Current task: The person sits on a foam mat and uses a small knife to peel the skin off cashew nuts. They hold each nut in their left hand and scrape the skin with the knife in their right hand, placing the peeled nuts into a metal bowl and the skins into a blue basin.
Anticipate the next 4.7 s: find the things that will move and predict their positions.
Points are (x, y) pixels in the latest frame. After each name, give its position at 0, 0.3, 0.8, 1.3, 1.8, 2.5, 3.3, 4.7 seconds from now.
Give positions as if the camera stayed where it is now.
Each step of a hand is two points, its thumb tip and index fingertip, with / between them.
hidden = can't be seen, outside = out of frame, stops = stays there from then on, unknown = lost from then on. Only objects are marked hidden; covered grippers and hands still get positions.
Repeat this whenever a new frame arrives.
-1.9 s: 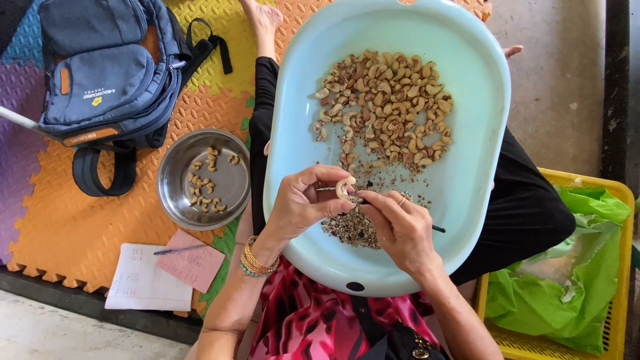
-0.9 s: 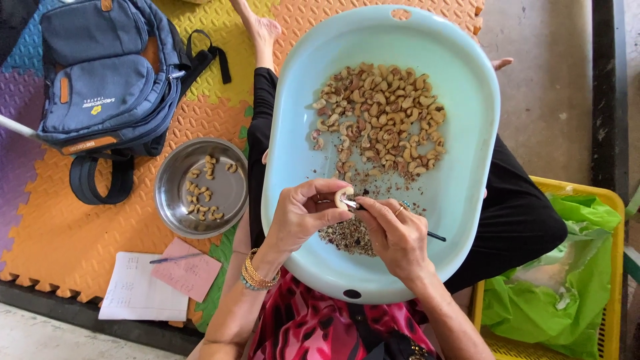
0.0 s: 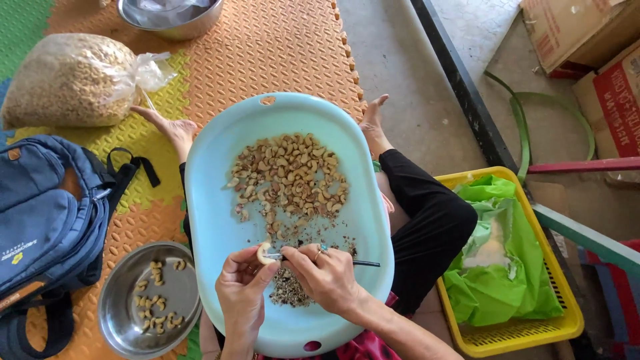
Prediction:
left hand: (274, 270)/(257, 250) (274, 274)/(262, 252) (272, 270)/(262, 246) (283, 268)/(267, 243) (286, 267)/(270, 245) (285, 265)/(268, 244) (276, 256)/(271, 231) (273, 264)/(268, 236)

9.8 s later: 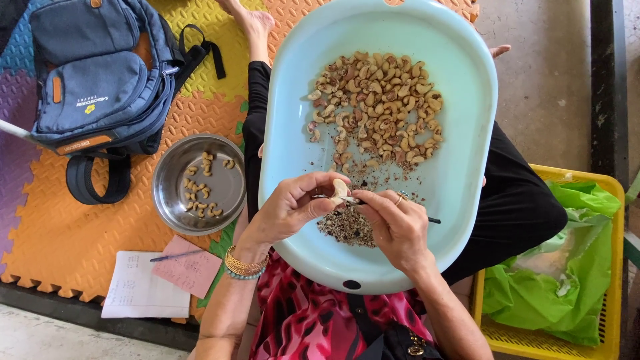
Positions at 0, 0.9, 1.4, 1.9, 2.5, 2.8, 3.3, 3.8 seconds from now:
cashew nut: (339, 189) (342, 191) (356, 196) (353, 206) (353, 203) (351, 205) (351, 205) (341, 193)
left hand: (333, 205)/(345, 181) (346, 209)/(343, 184) (347, 201)/(351, 191) (348, 225)/(355, 192) (356, 222)/(360, 187) (355, 221)/(358, 188) (354, 218)/(358, 187) (343, 209)/(341, 181)

